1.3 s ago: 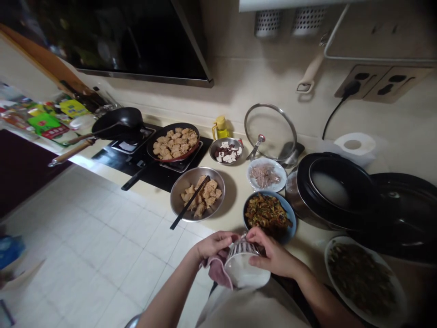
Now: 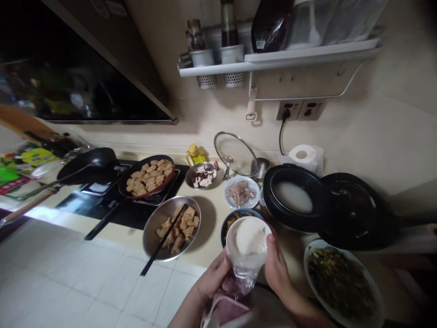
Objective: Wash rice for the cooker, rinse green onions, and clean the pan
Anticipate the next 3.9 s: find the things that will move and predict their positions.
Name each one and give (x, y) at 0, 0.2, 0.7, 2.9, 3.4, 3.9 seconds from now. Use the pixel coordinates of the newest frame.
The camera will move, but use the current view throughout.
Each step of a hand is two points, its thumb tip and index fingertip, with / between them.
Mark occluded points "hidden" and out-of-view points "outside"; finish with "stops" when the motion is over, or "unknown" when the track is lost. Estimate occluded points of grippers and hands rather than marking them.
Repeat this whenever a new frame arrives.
white bowl with striped outside: (248, 242) (244, 245) (275, 222) hidden (253, 227) (265, 220)
lump of white rice: (251, 238) (247, 241) (275, 224) (300, 195) (290, 187) (287, 191)
pink cloth: (225, 308) (226, 297) (268, 264) hidden (254, 259) (256, 261)
clear plastic wrap: (244, 275) (239, 272) (282, 244) hidden (246, 247) (259, 239)
left hand: (229, 260)/(240, 254) (233, 251)/(239, 244) (277, 230)/(271, 216) unknown

